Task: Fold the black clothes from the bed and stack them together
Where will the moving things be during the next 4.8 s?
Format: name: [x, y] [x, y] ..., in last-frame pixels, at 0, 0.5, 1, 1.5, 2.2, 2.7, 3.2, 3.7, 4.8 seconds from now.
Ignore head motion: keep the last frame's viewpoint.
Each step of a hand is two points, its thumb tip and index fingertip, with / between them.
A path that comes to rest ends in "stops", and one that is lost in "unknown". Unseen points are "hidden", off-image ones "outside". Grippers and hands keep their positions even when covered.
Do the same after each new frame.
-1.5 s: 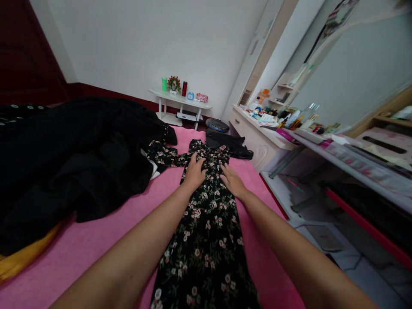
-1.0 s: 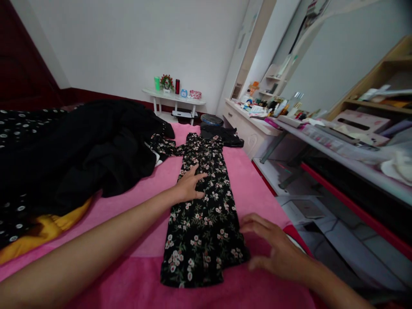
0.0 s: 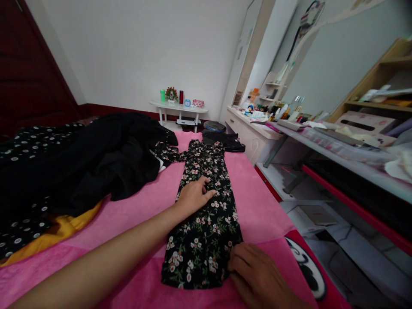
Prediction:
black floral dress: [206, 204] [206, 206] [205, 203] [206, 201] [206, 200] [201, 199] [201, 193] stops
left hand: [214, 191]/[211, 184] [208, 195]/[211, 195] [201, 198]/[204, 197] [203, 185]/[204, 177] [203, 211]/[207, 209] [179, 165]/[183, 160] [167, 148]/[165, 145] [162, 87]/[164, 91] [188, 194]/[193, 187]
right hand: [235, 270]/[230, 276] [237, 280]/[235, 286] [226, 260]/[219, 262] [241, 244]/[241, 253] [219, 259]/[212, 254] [197, 183]/[202, 171] [199, 182]/[201, 172] [201, 179]/[202, 173] [205, 160]/[202, 158]

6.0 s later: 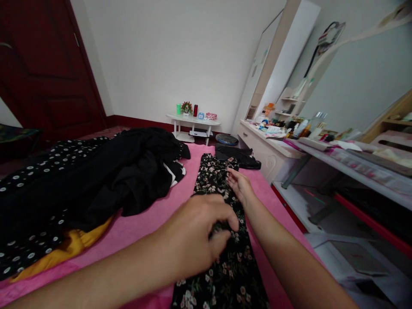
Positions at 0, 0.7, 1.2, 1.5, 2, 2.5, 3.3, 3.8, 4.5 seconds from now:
black floral dress: [225, 223] [221, 211] [220, 200] [219, 198] [219, 198] [221, 201] [219, 213] [220, 227] [219, 227]
left hand: [224, 233]/[238, 235] [227, 209]/[229, 204] [228, 212]/[230, 210] [227, 214]/[231, 209] [226, 214]/[232, 206] [226, 215]/[227, 198] [212, 195]/[218, 190] [209, 198]/[216, 193] [201, 211]/[207, 213]
right hand: [230, 171]/[229, 170] [230, 189]/[229, 186] [229, 168]/[228, 170] [227, 166]/[228, 168] [230, 167]/[229, 168] [229, 176]/[226, 173] [213, 180]/[214, 172] [239, 240]/[224, 229] [266, 298]/[254, 299]

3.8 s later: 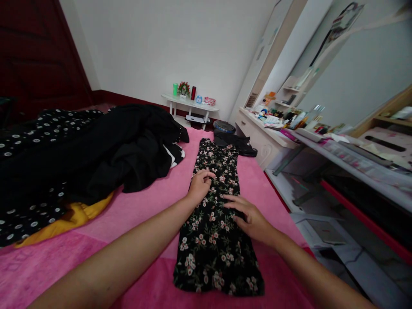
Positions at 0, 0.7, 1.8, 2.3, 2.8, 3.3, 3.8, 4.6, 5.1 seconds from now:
black floral dress: [216, 206] [215, 206] [215, 200] [215, 195] [218, 193] [215, 201] [215, 201] [215, 201] [213, 213]
left hand: [208, 180]/[215, 176] [201, 192]/[206, 193] [221, 175]/[221, 166] [218, 169]/[218, 161] [218, 168]/[216, 158] [209, 166]/[207, 158] [196, 192]/[200, 180] [190, 218]/[212, 217] [188, 261]/[203, 277]
right hand: [235, 216]/[223, 207] [257, 259]/[248, 260] [224, 186]/[226, 175] [229, 162]/[231, 162] [234, 163]/[234, 160] [228, 166]/[234, 160] [240, 197]/[239, 185] [231, 225]/[223, 207] [237, 269]/[224, 249]

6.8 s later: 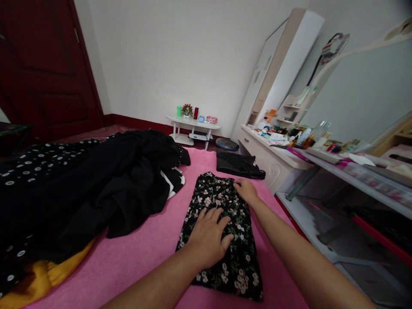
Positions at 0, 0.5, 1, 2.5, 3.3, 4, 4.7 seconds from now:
black floral dress: [220, 225] [222, 226] [223, 225] [219, 222] [220, 225] [216, 232] [224, 234]
left hand: [233, 237]/[232, 219] [233, 237]/[232, 218] [232, 237]/[231, 219] [207, 246]/[215, 214] [216, 237]/[224, 222] outside [220, 295]/[226, 222]
right hand: [234, 184]/[232, 181] [211, 183]/[209, 181] [240, 184]/[236, 185] [242, 254]/[228, 243] [239, 216]/[233, 216] [231, 222]/[222, 208] [243, 274]/[235, 264]

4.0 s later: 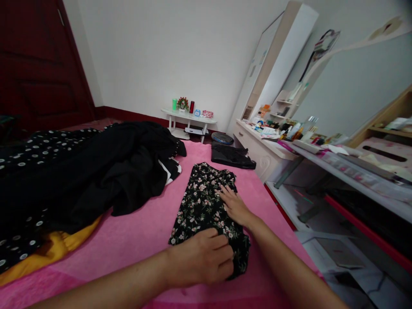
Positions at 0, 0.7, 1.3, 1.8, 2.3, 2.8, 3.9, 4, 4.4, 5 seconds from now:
black floral dress: [210, 211] [216, 209] [214, 188] [214, 192] [214, 193] [214, 193] [212, 191] [212, 193] [212, 193] [212, 213]
left hand: [230, 264]/[224, 265] [211, 249]/[217, 198] [205, 164]/[204, 151] [210, 187]/[208, 178] [209, 188]/[208, 179] unknown
right hand: [223, 203]/[215, 192] [230, 235]/[224, 230] [232, 173]/[235, 166] [226, 184]/[225, 177] [225, 184]/[224, 179] [225, 184]/[224, 180] [222, 185]/[223, 173] [222, 186]/[221, 174] [225, 224]/[223, 203] [224, 253]/[229, 255]

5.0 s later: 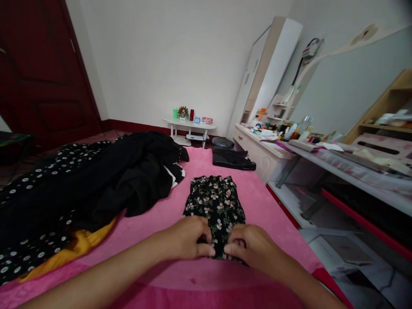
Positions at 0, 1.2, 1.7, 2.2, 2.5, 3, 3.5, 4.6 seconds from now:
black floral dress: [215, 209] [215, 212] [217, 212] [215, 213] [213, 212] [233, 130] [216, 191] [216, 188]
left hand: [212, 248]/[212, 242] [217, 190]/[214, 179] [217, 190]/[215, 181] [201, 184]/[196, 171] [206, 187]/[200, 171] [215, 132]/[209, 112] [188, 197]/[199, 200] [223, 208]/[225, 204]
right hand: [227, 244]/[232, 246] [231, 180]/[232, 183] [236, 178]/[235, 180] unknown

